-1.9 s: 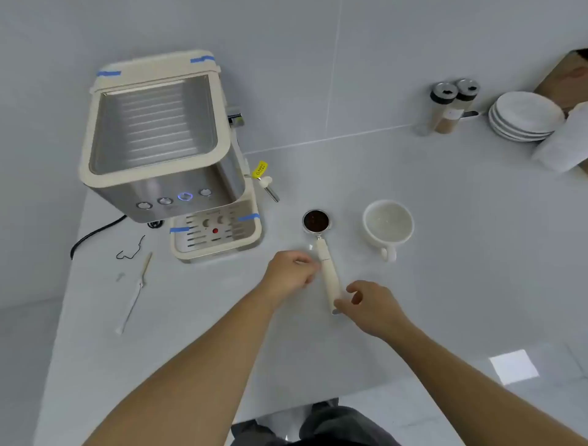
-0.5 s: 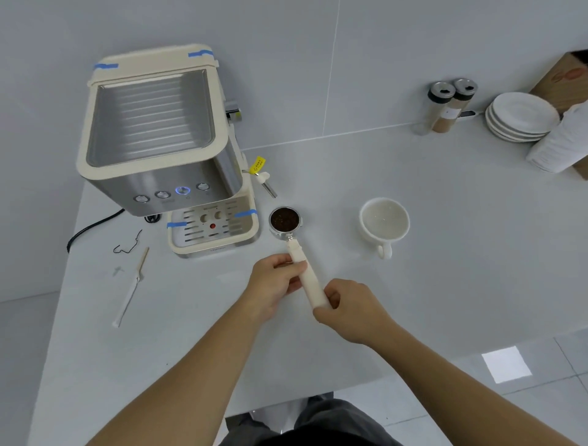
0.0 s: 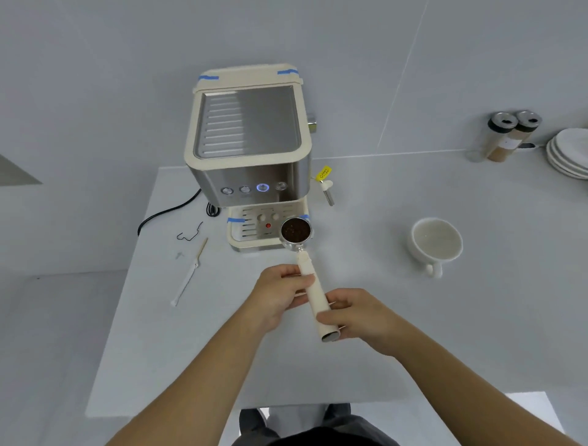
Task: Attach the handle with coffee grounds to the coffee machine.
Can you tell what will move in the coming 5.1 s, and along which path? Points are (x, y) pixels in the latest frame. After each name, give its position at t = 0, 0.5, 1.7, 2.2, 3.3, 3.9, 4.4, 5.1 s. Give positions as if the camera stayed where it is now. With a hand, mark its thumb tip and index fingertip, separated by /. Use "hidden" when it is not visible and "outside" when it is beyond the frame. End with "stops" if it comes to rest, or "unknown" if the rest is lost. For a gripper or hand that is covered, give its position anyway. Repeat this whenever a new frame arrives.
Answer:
cream-handled portafilter with coffee grounds: (310, 275) (284, 275) (268, 236) (257, 228) (232, 223) (224, 224) (207, 218) (239, 227)
left hand: (312, 278)/(312, 274) (287, 281)/(288, 275) (260, 135)/(259, 114) (261, 134)/(260, 108) (261, 133)/(259, 107) (262, 136)/(260, 109) (255, 135)/(259, 110) (255, 137)/(260, 109)
right hand: (319, 319)/(315, 311) (289, 325)/(283, 309) (263, 273)/(260, 257) (248, 253)/(246, 238) (206, 239)/(218, 226) (197, 241)/(211, 226) (181, 222)/(201, 213) (215, 252)/(222, 229)

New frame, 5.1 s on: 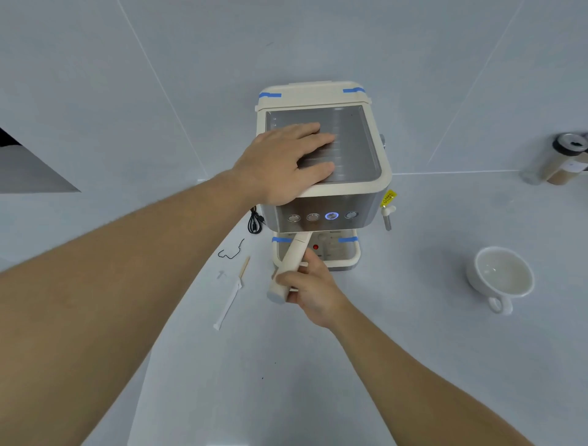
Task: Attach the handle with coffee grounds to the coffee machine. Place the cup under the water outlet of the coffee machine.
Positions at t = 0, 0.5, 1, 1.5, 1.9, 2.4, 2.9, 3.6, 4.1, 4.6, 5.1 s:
cream-handled portafilter with coffee grounds: (296, 253) (300, 251) (321, 252) (324, 253) (323, 258) stops
white ceramic cup: (501, 275) (501, 275) (501, 275) (501, 275) (501, 275) (501, 275) (501, 275) (503, 273) (496, 271) (435, 266) (369, 268)
left hand: (329, 162)/(331, 131) (344, 163)/(333, 135) (342, 163)/(338, 134) (344, 163)/(338, 133) (343, 166)/(331, 156) (382, 237)/(393, 235) (453, 275)/(462, 276) (495, 272)/(508, 269) (490, 280)/(499, 267) (441, 284)/(436, 268) (380, 287)/(365, 274)
right hand: (273, 280)/(277, 253) (277, 276)/(281, 260) (309, 289)/(307, 272) (313, 290)/(312, 279) (334, 285)/(324, 277) (456, 263)/(441, 257) (573, 261)/(556, 258) (537, 274)/(528, 265) (528, 270)/(521, 260) (467, 257)/(459, 251) (399, 267)/(384, 253)

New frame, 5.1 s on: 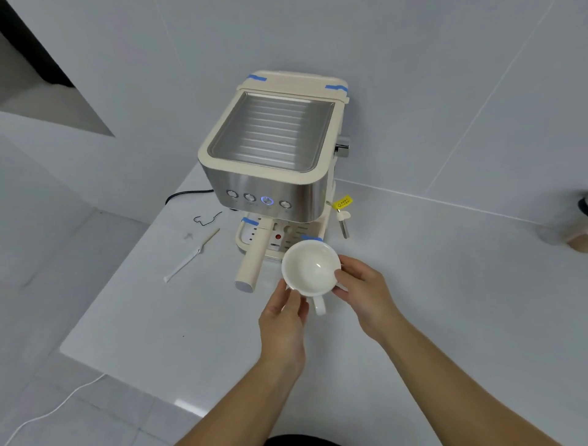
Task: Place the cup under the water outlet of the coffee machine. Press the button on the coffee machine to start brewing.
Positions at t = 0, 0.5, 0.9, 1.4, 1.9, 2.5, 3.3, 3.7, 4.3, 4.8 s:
white ceramic cup: (311, 269) (298, 251) (295, 243) (290, 235) stops
left hand: (303, 287)/(298, 271) (293, 268)/(283, 257) (298, 265)/(288, 250) (296, 253)/(282, 240) (294, 247)/(280, 233) (294, 263)/(284, 247) (233, 247)/(241, 223) (221, 186)/(235, 147) (218, 183)/(239, 134) (223, 185)/(241, 134)
right hand: (336, 276)/(328, 258) (319, 255)/(315, 247) (313, 250)/(312, 239) (307, 238)/(299, 226) (305, 233)/(294, 226) (309, 241)/(300, 244) (336, 198)/(330, 184) (282, 195)/(284, 169) (262, 198)/(283, 152) (266, 199)/(287, 153)

